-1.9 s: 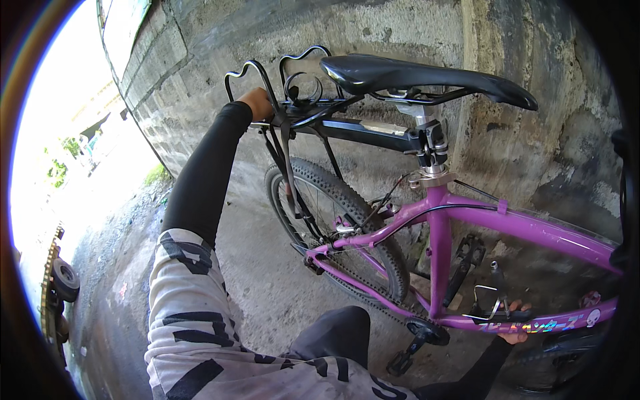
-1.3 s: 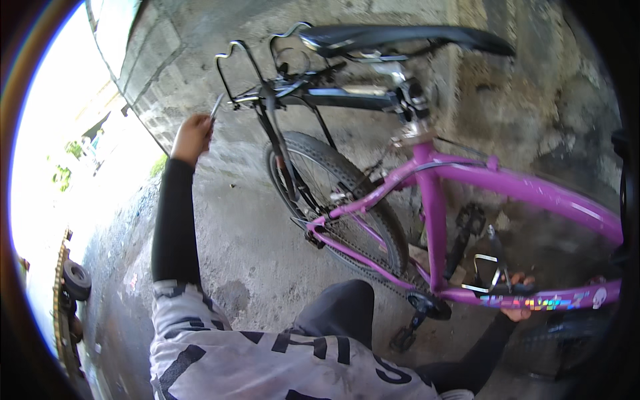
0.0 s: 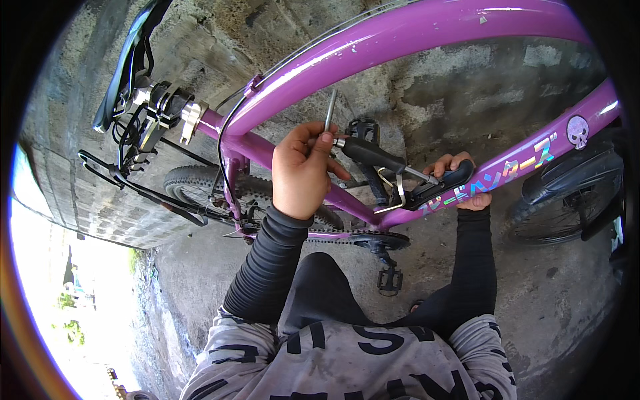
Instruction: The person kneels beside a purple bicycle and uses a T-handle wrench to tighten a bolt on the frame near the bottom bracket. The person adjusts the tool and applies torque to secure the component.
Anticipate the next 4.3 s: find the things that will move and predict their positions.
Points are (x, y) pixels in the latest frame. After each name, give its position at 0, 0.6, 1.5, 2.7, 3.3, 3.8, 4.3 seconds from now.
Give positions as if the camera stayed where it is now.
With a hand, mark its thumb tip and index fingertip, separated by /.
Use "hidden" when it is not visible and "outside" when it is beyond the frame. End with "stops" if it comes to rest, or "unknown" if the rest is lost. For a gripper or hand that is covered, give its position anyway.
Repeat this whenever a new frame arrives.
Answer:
T-handle wrench with black grip: (374, 155) (374, 151) (371, 154) (376, 155) (363, 152) (359, 155) (373, 159)
left hand: (327, 131)/(332, 128) (328, 129)/(336, 128) (324, 131)/(331, 137) (330, 128)/(342, 143) (342, 128)/(342, 158) (341, 132)/(337, 154) (349, 150)/(342, 141)
right hand: (475, 206)/(456, 167) (475, 204)/(455, 165) (473, 203)/(450, 162) (498, 174)/(538, 142) (357, 165)/(365, 138) (360, 176)/(364, 139) (332, 278)/(325, 263)

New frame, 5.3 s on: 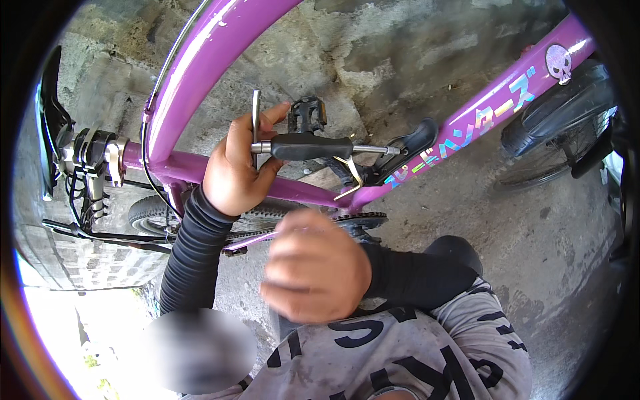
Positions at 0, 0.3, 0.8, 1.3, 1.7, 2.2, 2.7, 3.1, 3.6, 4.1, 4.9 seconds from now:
T-handle wrench with black grip: (314, 147) (304, 143) (300, 141) (299, 142) (300, 143) (301, 145) (291, 140) (289, 140) (287, 144) (287, 145) (303, 138)
left hand: (276, 158)/(264, 118) (277, 154)/(265, 110) (236, 95)/(268, 99) (238, 117)/(263, 106) (217, 173)/(261, 134) (292, 153)/(281, 132) (281, 149)/(275, 129) (278, 151)/(273, 130) (278, 156)/(269, 137) (275, 158)/(267, 139) (288, 144)/(279, 122)
right hand: (284, 301)/(271, 288) (315, 161)/(308, 124) (312, 153)/(305, 122) (306, 160)/(308, 136) (303, 160)/(306, 135) (309, 163)/(307, 132) (298, 158)/(302, 134) (295, 158)/(299, 135) (296, 160)/(297, 138) (296, 165)/(293, 139) (525, 105)/(513, 61)

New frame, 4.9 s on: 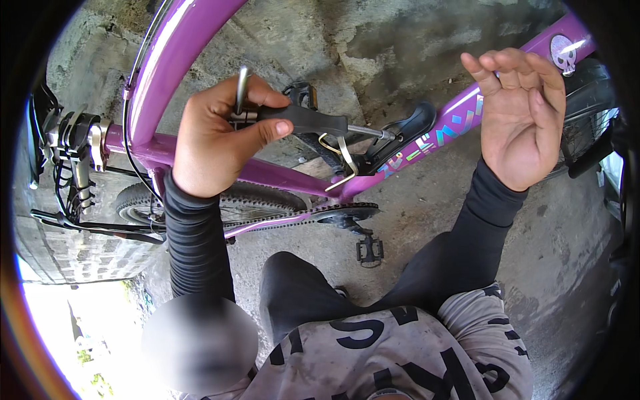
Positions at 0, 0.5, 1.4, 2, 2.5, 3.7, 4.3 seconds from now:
T-handle wrench with black grip: (308, 121) (281, 117) (375, 256) (498, 273) (486, 349) (441, 254) hidden
left hand: (291, 127)/(282, 102) (253, 128)/(247, 115) (320, 248)/(321, 242) (419, 224)/(416, 217) (421, 209)/(421, 202) (392, 247)/(401, 248) (170, 374)/outside
right hand: (544, 100)/(536, 55) (540, 94)/(533, 48) (446, 281)/(389, 223) (555, 241)/(536, 246) (545, 332)/(529, 334) (465, 206)/(447, 226) unknown

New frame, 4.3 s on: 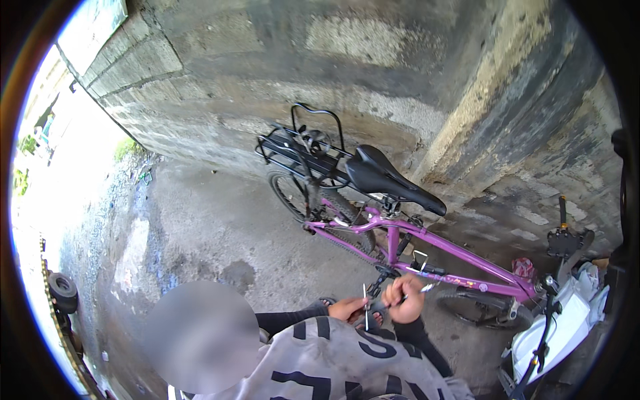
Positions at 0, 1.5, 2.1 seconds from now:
T-handle wrench with black grip: (392, 299) (308, 166) (309, 158)
left hand: (365, 295)/(364, 312) (297, 153)/(291, 155) (295, 147)/(293, 144)
right hand: (410, 284)/(399, 288) (326, 182)/(333, 182) (337, 180)/(345, 177)

